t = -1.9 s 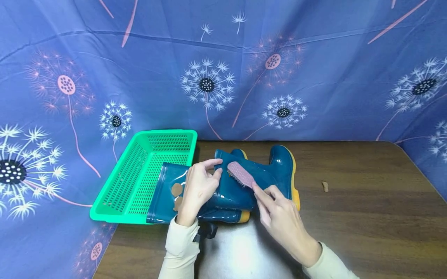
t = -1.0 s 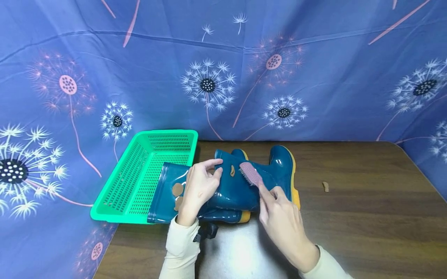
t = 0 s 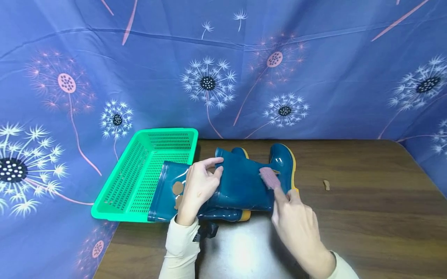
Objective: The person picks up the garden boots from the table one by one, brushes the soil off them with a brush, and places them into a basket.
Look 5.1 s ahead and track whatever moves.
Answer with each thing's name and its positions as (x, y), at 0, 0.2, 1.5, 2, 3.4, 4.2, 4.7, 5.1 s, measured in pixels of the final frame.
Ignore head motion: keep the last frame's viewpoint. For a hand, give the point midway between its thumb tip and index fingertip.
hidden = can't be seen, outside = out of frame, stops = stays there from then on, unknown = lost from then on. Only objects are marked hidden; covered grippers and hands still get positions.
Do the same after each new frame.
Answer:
teal rubber boot with yellow sole: (255, 182) (255, 182) (252, 184) (253, 187) (281, 188) (318, 168) (287, 193) (283, 186)
pink cleaning brush: (273, 183) (284, 181) (331, 176) (362, 184) (377, 188) (373, 189) (366, 188) (362, 188)
left hand: (227, 163) (228, 163) (232, 159) (253, 151) (293, 154) (331, 127) (301, 124) (287, 130)
right hand: (280, 195) (290, 195) (346, 187) (380, 198) (398, 205) (394, 207) (388, 206) (383, 207)

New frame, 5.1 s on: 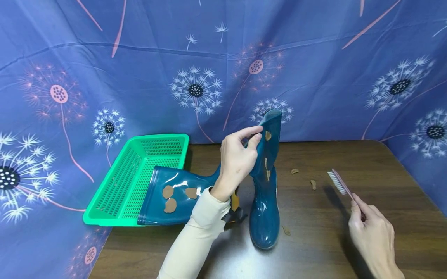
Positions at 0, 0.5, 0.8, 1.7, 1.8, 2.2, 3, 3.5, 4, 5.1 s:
teal rubber boot with yellow sole: (265, 184) (251, 188) (242, 190) (239, 190) stops
pink cleaning brush: (343, 185) (322, 186) (304, 178) (260, 189) (253, 191) (259, 188) stops
left hand: (267, 132) (221, 151) (202, 160) stops
right hand: (362, 202) (340, 200) (320, 192) (268, 203) stops

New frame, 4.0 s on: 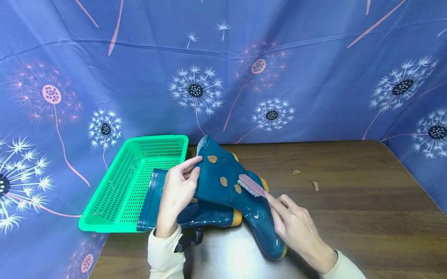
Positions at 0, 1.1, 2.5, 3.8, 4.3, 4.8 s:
pink cleaning brush: (257, 189) (260, 190) (259, 190) (259, 188) (261, 192) (250, 196)

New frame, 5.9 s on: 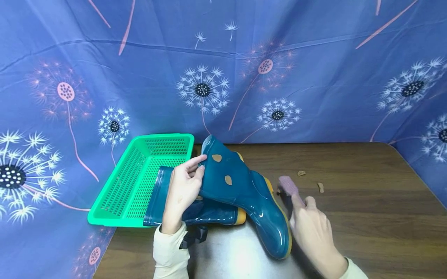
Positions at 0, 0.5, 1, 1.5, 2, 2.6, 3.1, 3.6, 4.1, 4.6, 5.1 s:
pink cleaning brush: (291, 190) (256, 185) (241, 186) (248, 184) (255, 185) (256, 185) (241, 186) (249, 182) (244, 187) (264, 177) (252, 176)
right hand: (296, 202) (271, 200) (259, 200) (261, 200) (264, 199) (262, 198) (259, 198) (259, 198) (259, 200) (270, 194) (266, 192)

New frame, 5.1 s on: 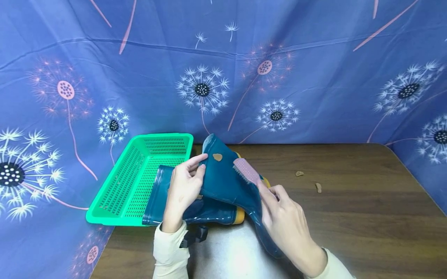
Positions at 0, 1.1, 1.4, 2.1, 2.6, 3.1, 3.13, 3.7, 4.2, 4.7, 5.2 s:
pink cleaning brush: (251, 175) (275, 185) (265, 181) (242, 162) (238, 163) (241, 161) (240, 159) (234, 161) (240, 164) (239, 158) (237, 162)
right hand: (265, 191) (285, 198) (275, 194) (250, 173) stops

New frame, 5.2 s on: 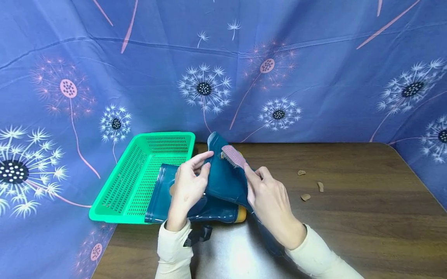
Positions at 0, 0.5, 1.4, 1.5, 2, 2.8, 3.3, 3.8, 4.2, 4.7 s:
teal rubber boot with yellow sole: (245, 191) (244, 191) (247, 191) (247, 191) (248, 191) (261, 190) (267, 192) (268, 193) (271, 195) (272, 195)
pink cleaning brush: (239, 160) (246, 161) (259, 176) (263, 180) (280, 182) (317, 184) (331, 188) (338, 193) stops
left hand: (214, 158) (212, 158) (212, 159) (212, 159) (213, 158) (240, 147) (259, 139) (259, 143) (272, 147) (284, 146)
right hand: (251, 172) (253, 172) (273, 186) (278, 187) (291, 190) (334, 193) (348, 199) (357, 204) (357, 207) (359, 207)

